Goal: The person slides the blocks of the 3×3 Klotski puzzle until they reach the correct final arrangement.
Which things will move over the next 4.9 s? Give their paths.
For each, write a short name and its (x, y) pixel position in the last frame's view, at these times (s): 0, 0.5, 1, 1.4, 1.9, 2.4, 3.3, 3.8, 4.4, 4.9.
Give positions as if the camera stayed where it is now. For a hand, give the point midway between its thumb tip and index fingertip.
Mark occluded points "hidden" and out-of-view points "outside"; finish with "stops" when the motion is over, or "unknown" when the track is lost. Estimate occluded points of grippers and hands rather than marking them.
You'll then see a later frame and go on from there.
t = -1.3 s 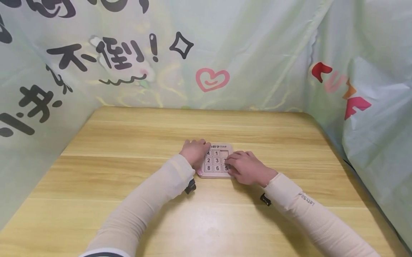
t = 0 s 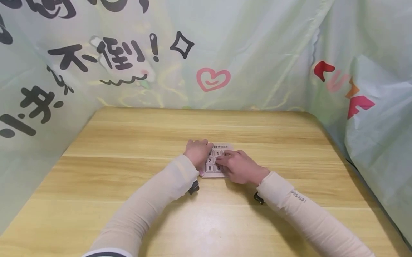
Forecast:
number 2 tile: (210, 161) (210, 161) (218, 161) (218, 159) (218, 156) (218, 154) stops
right hand: (224, 165) (231, 165) (224, 164) (215, 166) (218, 160) (225, 162) (231, 158) (228, 164) (237, 172) (236, 171)

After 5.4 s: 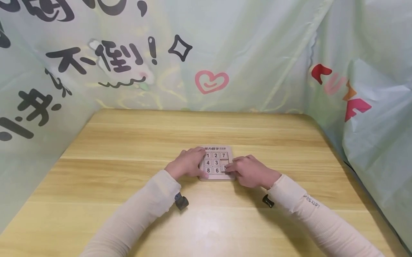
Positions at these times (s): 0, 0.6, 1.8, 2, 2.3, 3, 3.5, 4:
number 3 tile: (216, 163) (216, 163) (216, 168) (216, 169) (216, 169) (217, 170) (217, 170) (208, 169)
number 8 tile: (209, 171) (209, 171) (209, 171) (209, 171) (209, 171) (209, 171) (208, 162) (208, 161)
right hand: (233, 173) (227, 166) (223, 173) (220, 174) (222, 175) (225, 168) (219, 170) (223, 173)

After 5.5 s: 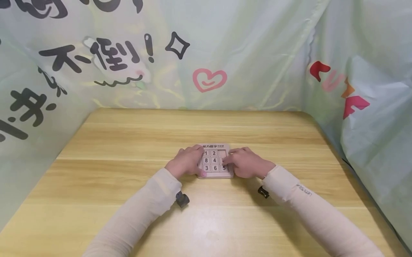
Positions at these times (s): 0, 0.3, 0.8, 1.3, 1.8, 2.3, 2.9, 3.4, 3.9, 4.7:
number 2 tile: (214, 153) (215, 153) (222, 153) stops
number 4 tile: (214, 161) (214, 161) (214, 161) (215, 159) (214, 155) (214, 152) (214, 152) (214, 152) (214, 153) (207, 153)
number 6 tile: (215, 168) (215, 168) (215, 168) (215, 168) (215, 168) (215, 168) (215, 168) (206, 168) stops
number 8 tile: (206, 161) (206, 161) (206, 161) (206, 161) (208, 160) (215, 160) (215, 160) (215, 163) (215, 168) (215, 168)
right hand: (231, 164) (223, 162) (228, 161) (217, 166) (216, 168) (216, 171) (221, 174) (225, 170) (223, 162) (215, 166)

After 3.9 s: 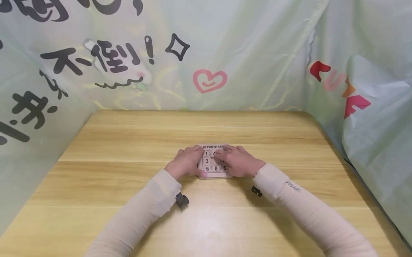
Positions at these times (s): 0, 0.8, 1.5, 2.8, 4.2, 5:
number 3 tile: (207, 161) (208, 162) hidden (217, 154) stops
number 7 tile: hidden hidden hidden (223, 161) (214, 159) (213, 154)
right hand: (224, 162) (216, 167) (214, 165) (227, 165) (219, 165) (221, 167)

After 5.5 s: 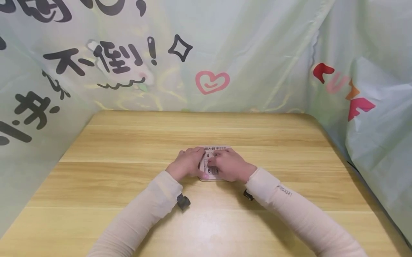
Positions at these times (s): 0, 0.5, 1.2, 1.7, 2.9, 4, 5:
number 4 tile: (208, 156) (208, 156) (209, 160) (209, 163) (209, 163) (217, 163) hidden
number 7 tile: (215, 156) (215, 156) (212, 156) (209, 156) (208, 161) stops
right hand: (213, 170) (222, 167) (217, 164) (218, 163) (225, 169) (220, 168) (215, 162)

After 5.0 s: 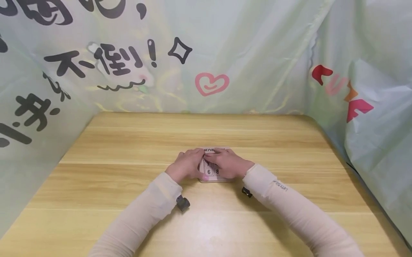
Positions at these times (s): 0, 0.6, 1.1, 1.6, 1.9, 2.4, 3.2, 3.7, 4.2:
number 4 tile: hidden (215, 156) (215, 156) (216, 157) (221, 157) stops
right hand: (215, 163) (225, 164) (228, 164) (227, 162) (227, 166) (229, 163) (219, 171) (226, 170) (224, 169)

